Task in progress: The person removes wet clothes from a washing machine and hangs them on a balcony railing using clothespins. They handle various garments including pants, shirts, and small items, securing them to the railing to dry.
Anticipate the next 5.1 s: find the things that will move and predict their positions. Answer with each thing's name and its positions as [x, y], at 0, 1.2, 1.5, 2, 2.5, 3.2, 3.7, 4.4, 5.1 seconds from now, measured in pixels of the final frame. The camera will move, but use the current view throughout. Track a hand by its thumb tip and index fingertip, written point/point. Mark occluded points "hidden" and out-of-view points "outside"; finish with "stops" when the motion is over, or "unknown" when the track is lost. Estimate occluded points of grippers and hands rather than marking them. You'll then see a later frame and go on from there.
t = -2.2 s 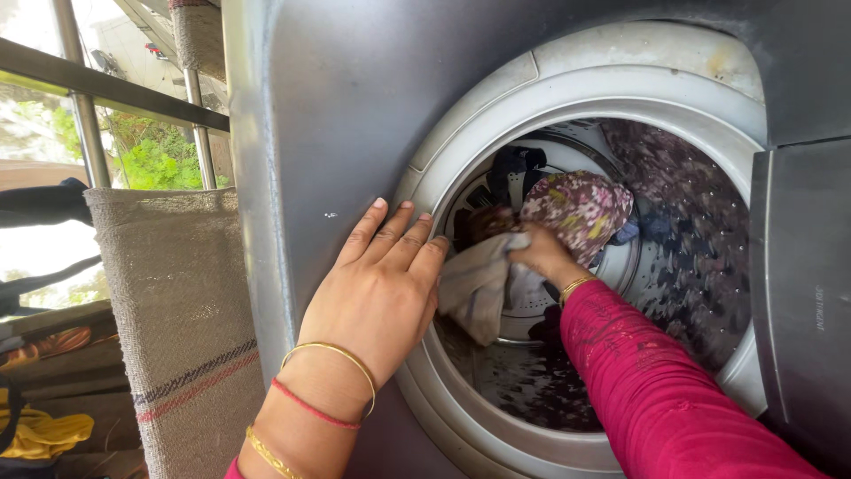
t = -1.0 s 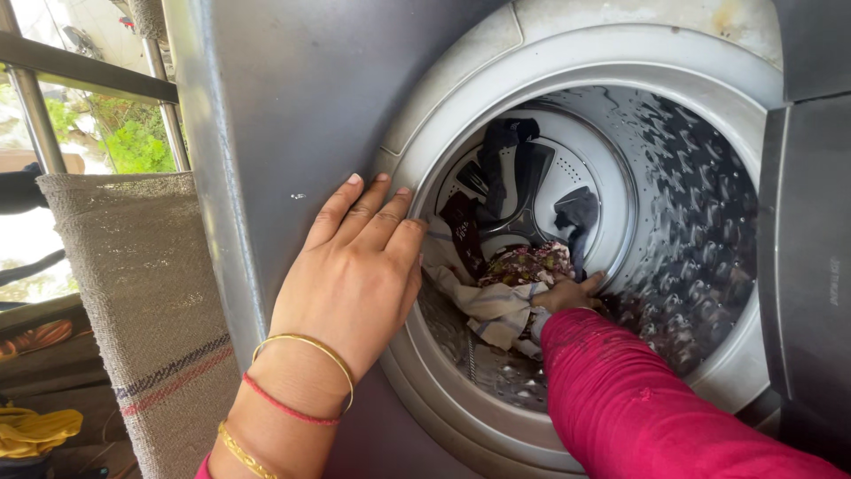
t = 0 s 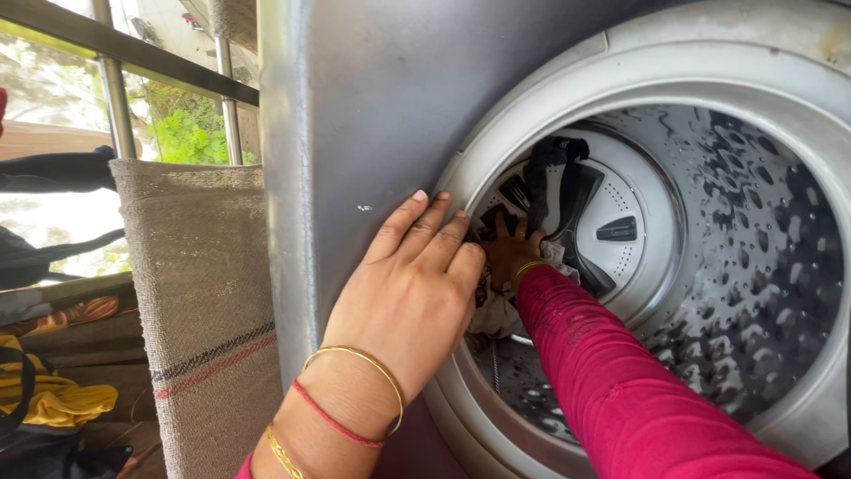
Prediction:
brown floral garment: hidden [778, 400] hidden [291, 380] [305, 330] hidden hidden outside hidden
white towel with blue stripes: [492, 314] [563, 343] [517, 423] outside [276, 441] hidden hidden outside outside
small light grey cloth: [556, 258] outside outside outside outside hidden outside outside outside
blue-grey sock: hidden hidden hidden [481, 471] [475, 427] outside hidden outside outside
left hand: [464, 280]/[463, 252] outside outside outside/[304, 467] outside/[320, 426] unknown
right hand: [498, 291]/[471, 246] outside/[653, 420] unknown

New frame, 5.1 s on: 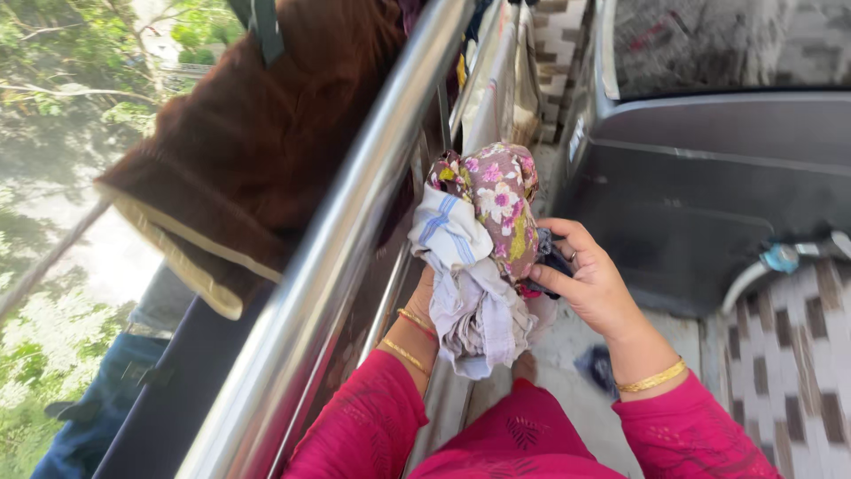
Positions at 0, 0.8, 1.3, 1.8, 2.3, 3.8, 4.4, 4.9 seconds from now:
brown floral garment: [495, 200] [573, 257] [523, 430] outside outside outside outside outside
white towel with blue stripes: [448, 230] [509, 270] [460, 398] outside outside outside outside outside
small light grey cloth: [479, 317] [506, 346] outside outside outside outside hidden hidden
blue-grey sock: [552, 253] hidden hidden hidden hidden outside outside outside
left hand: [465, 245]/[485, 234] [506, 291]/[524, 288] [454, 440]/[486, 430] outside outside outside outside outside
right hand: [529, 271]/[532, 227] [577, 312]/[581, 298] [561, 474]/[556, 455] outside outside outside outside outside

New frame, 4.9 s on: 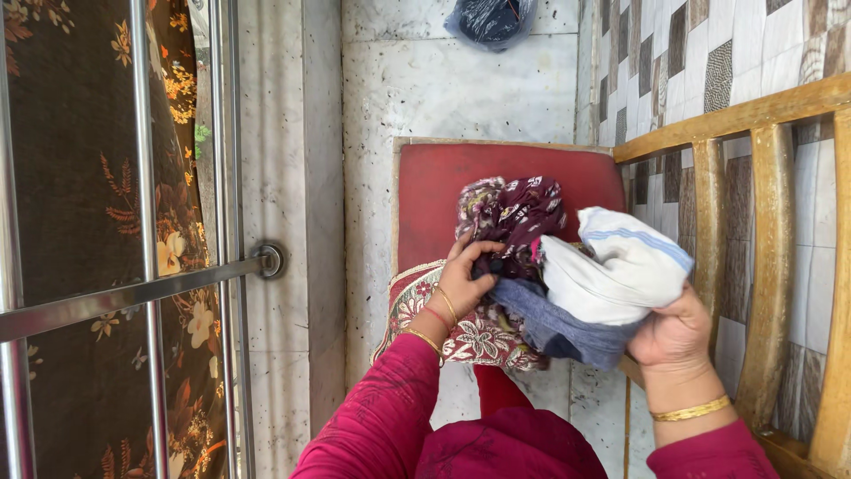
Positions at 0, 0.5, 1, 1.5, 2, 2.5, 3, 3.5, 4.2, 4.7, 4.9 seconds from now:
brown floral garment: [479, 213] [479, 213] [479, 213] [479, 213] [479, 213] [479, 213] [468, 275] [456, 269] [395, 320] [102, 342] [91, 328]
white towel with blue stripes: [614, 266] [522, 250] [468, 253] [467, 257] [455, 284] [334, 253] [386, 295] [383, 301] hidden hidden hidden
maroon printed garment: [528, 216] [511, 212] [511, 212] [511, 212] [511, 212] [511, 212] [511, 212] [475, 214] [503, 252] [520, 206] [545, 219]
small light grey cloth: hidden hidden hidden hidden [576, 275] [542, 283] stops
blue-grey sock: [572, 330] [514, 312] [557, 286] [517, 303] stops
left hand: [491, 282]/[495, 244] [504, 240]/[514, 234] [398, 226]/[433, 205] [418, 265]/[416, 213] [398, 269]/[428, 240] [305, 239]/[262, 225] [481, 298]/[479, 271] [457, 295]/[464, 288] [354, 228]/[416, 218] [135, 334]/[191, 292] [149, 349]/[196, 308]
right hand: [638, 294]/[628, 240] [517, 299]/[540, 260] [577, 295]/[592, 273] [500, 312]/[505, 297] [606, 263]/[612, 258] [512, 275]/[522, 228] [517, 273]/[505, 248] [506, 209]/[505, 193] [451, 318]/[461, 275] [519, 243]/[531, 226] [459, 258]/[471, 204]

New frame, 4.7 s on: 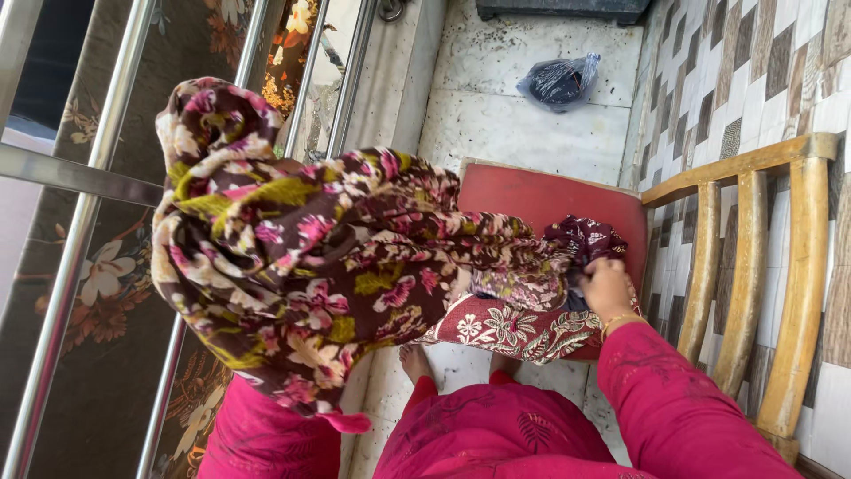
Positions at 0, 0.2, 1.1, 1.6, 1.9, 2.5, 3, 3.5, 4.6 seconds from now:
brown floral garment: [306, 259] [292, 254] outside outside hidden hidden hidden outside outside
white towel with blue stripes: hidden hidden [268, 400] outside outside outside hidden hidden hidden
maroon printed garment: [585, 243] [608, 261] [608, 261] [608, 261] [608, 261] hidden hidden hidden hidden
left hand: [285, 278]/[324, 257] [285, 294]/[319, 272] [66, 388]/[99, 338] outside outside unknown
right hand: [578, 281]/[592, 268] [520, 284]/[538, 237] [466, 357]/[464, 316] outside unknown

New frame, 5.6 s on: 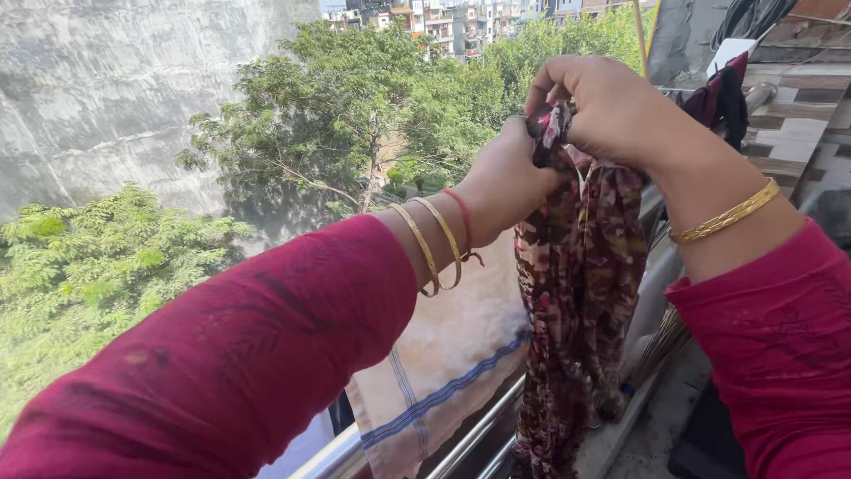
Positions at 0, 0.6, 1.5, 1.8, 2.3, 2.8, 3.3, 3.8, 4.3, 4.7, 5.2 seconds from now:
brown floral garment: [574, 279] [525, 192] [470, 356] [466, 340] [550, 360] [462, 282] [436, 290] [464, 292] [498, 274] [501, 291] [529, 235]
black clothespin: [102, 353] [102, 353] [102, 353] [102, 353] [102, 353] [102, 353] [102, 353] [102, 353] [102, 353] [102, 353] [168, 415]
left hand: [564, 165]/[534, 148] [469, 214]/[484, 210] [363, 237]/[367, 234] [360, 226]/[362, 224] [354, 217]/[358, 221] [359, 211]/[358, 215] [356, 225]/[360, 226] [387, 244]/[377, 235] [375, 265]/[380, 259] [394, 323]/[397, 309] [423, 330]/[431, 317]
right hand: [550, 134]/[541, 115] [668, 59]/[651, 52] [492, 402]/[517, 400] outside [651, 249]/[630, 242] [489, 342]/[492, 334] [470, 325]/[463, 309] [490, 217]/[485, 216] [552, 188]/[560, 176] [463, 191]/[467, 166] [114, 374]/[207, 398]

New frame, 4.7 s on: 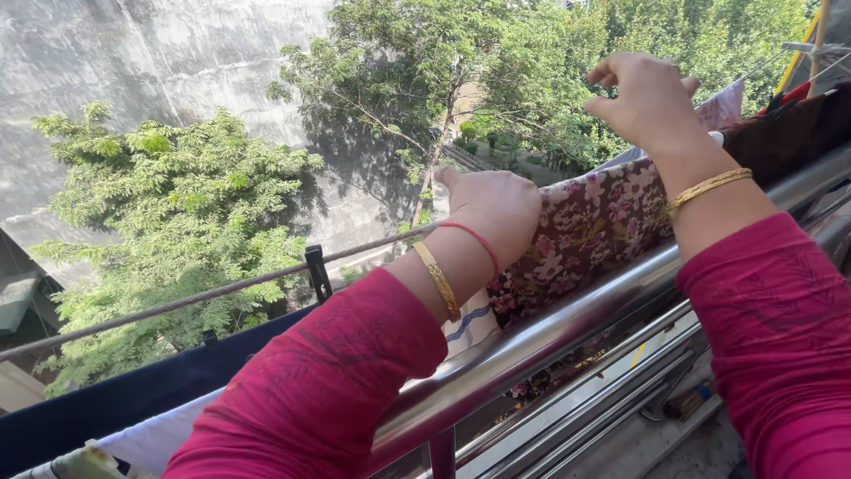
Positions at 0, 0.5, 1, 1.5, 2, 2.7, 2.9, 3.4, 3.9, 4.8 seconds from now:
brown floral garment: [585, 233] [621, 183] [622, 194] [604, 234] [602, 251] [664, 285] stops
black clothespin: [318, 273] [324, 269] [289, 260] [605, 128] [643, 172] hidden hidden hidden hidden hidden
left hand: [513, 224]/[513, 215] [524, 244]/[530, 235] [533, 228]/[540, 226] [529, 210]/[528, 209] [562, 242]/[552, 216] outside outside outside outside outside
right hand: [588, 110]/[595, 84] [300, 223]/[354, 262] [272, 242]/[261, 212] [613, 105]/[617, 84] [651, 178]/[659, 135] outside outside outside outside outside

